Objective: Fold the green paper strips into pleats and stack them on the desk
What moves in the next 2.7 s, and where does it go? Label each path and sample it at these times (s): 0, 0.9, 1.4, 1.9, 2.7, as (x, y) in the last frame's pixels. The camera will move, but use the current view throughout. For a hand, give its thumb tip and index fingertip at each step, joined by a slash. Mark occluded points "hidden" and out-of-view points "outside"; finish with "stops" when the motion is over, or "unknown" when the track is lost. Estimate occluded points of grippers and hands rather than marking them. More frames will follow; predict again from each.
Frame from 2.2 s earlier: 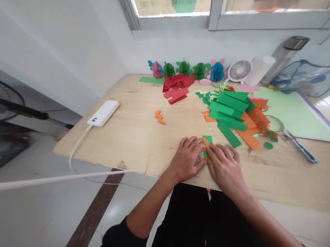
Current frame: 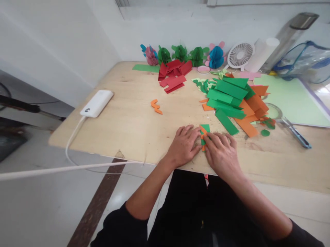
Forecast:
right hand: (206, 147)/(203, 138) (206, 146)/(203, 138) (207, 146)/(203, 139) (208, 146)/(204, 138) (248, 144)/(241, 134)

